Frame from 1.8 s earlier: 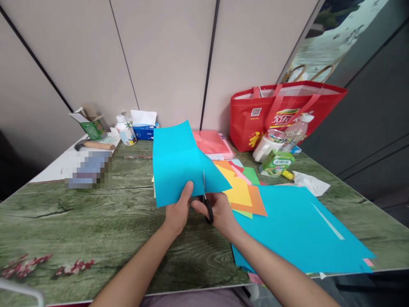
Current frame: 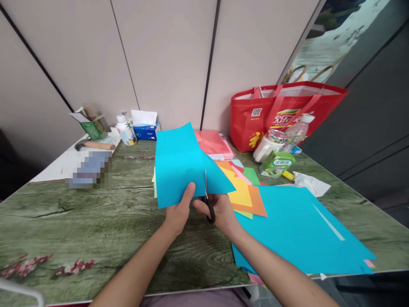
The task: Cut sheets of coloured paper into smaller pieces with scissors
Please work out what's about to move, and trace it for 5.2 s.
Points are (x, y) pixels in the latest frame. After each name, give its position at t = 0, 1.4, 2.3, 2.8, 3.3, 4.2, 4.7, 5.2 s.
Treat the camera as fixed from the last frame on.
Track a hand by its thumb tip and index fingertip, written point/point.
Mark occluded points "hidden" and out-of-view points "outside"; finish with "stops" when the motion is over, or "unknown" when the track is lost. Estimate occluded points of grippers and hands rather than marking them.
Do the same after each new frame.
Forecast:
creased turquoise paper sheet: (187, 166) (192, 165) (192, 166) (189, 162) (157, 163) (190, 185) (192, 173) (185, 161)
black-handled scissors: (207, 199) (211, 197) (212, 196) (204, 200) (216, 181) (239, 172) (243, 168) (225, 182)
left hand: (191, 185)/(186, 175) (195, 188)/(183, 172) (200, 198)/(202, 188) (159, 167)/(168, 157) (146, 170)/(149, 155) (169, 186)/(176, 176) (171, 174)/(176, 170) (166, 168)/(167, 168)
right hand: (192, 203)/(199, 201) (195, 202)/(195, 192) (197, 198)/(204, 199) (191, 210)/(196, 203) (208, 186)/(201, 184) (228, 175)/(222, 167) (227, 170)/(232, 165) (215, 188)/(221, 176)

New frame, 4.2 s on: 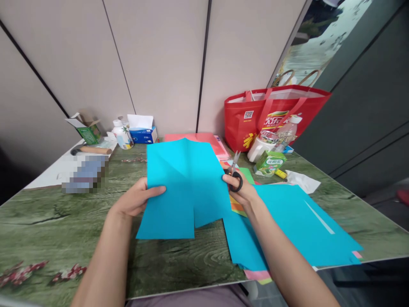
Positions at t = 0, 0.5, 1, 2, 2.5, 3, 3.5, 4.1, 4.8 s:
creased turquoise paper sheet: (187, 186) (188, 175) (181, 163) (175, 153) (185, 162) (186, 165) (180, 163) (190, 166) (192, 167)
black-handled scissors: (233, 172) (236, 168) (220, 182) (201, 195) (203, 202) (202, 210) (198, 208) (206, 198) (207, 199)
left hand: (166, 187)/(172, 178) (167, 176)/(172, 172) (163, 171)/(164, 171) (159, 166)/(160, 163) (168, 172)/(170, 170) (168, 173)/(170, 171) (161, 172)/(160, 179) (171, 176)/(172, 172) (173, 177)/(174, 172)
right hand: (222, 175)/(217, 168) (222, 171)/(227, 166) (210, 188)/(216, 176) (196, 206)/(191, 199) (201, 210)/(191, 210) (195, 215)/(187, 212) (190, 204)/(186, 209) (200, 207)/(190, 196) (198, 212)/(192, 194)

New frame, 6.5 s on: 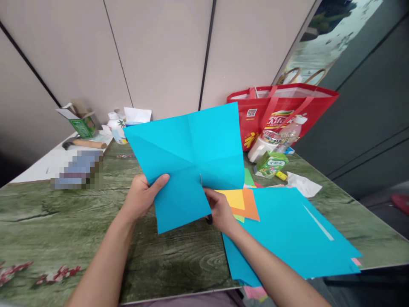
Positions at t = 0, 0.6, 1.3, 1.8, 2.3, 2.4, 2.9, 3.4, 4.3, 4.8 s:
creased turquoise paper sheet: (190, 164) (192, 164) (191, 170) (190, 170) (187, 172) (187, 174) (186, 174) (186, 174) (189, 177) (189, 177)
black-handled scissors: (206, 200) (205, 199) (205, 198) (204, 198) (204, 196) (204, 196) (203, 195) (203, 193) (205, 191) (205, 191)
left hand: (167, 177)/(170, 170) (167, 176)/(170, 171) (170, 179)/(173, 174) (170, 178)/(173, 171) (169, 174)/(174, 168) (170, 175)/(174, 169) (169, 176)/(174, 170) (169, 176)/(175, 171) (174, 180)/(178, 170) (174, 181)/(179, 172)

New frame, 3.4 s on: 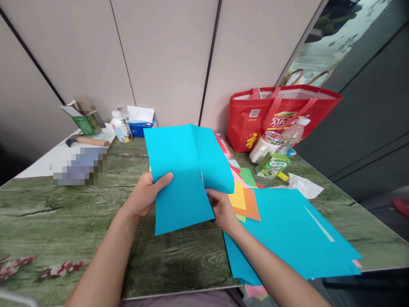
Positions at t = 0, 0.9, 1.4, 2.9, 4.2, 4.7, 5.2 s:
left hand: (173, 174)/(177, 170) (178, 178)/(181, 168) (177, 179)/(182, 170) (179, 179)/(183, 169) (182, 182)/(186, 173) (181, 182)/(185, 172) (178, 177)/(182, 171)
right hand: (194, 208)/(193, 200) (195, 207)/(196, 196) (195, 205)/(195, 196) (196, 204)/(196, 195) (199, 200)/(199, 191) (198, 201)/(199, 193) (196, 202)/(198, 197)

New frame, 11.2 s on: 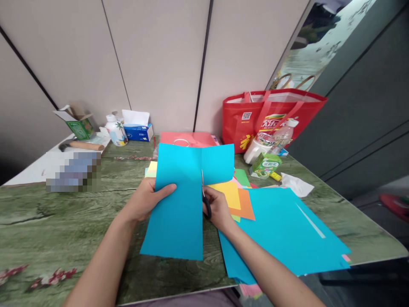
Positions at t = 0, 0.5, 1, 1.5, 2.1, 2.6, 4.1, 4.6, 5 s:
creased turquoise paper sheet: (185, 190) (185, 189) (182, 187) (184, 199) (184, 202) stops
left hand: (176, 187)/(178, 186) (176, 186)/(178, 185) (172, 180)/(174, 176) (174, 184)/(175, 183) stops

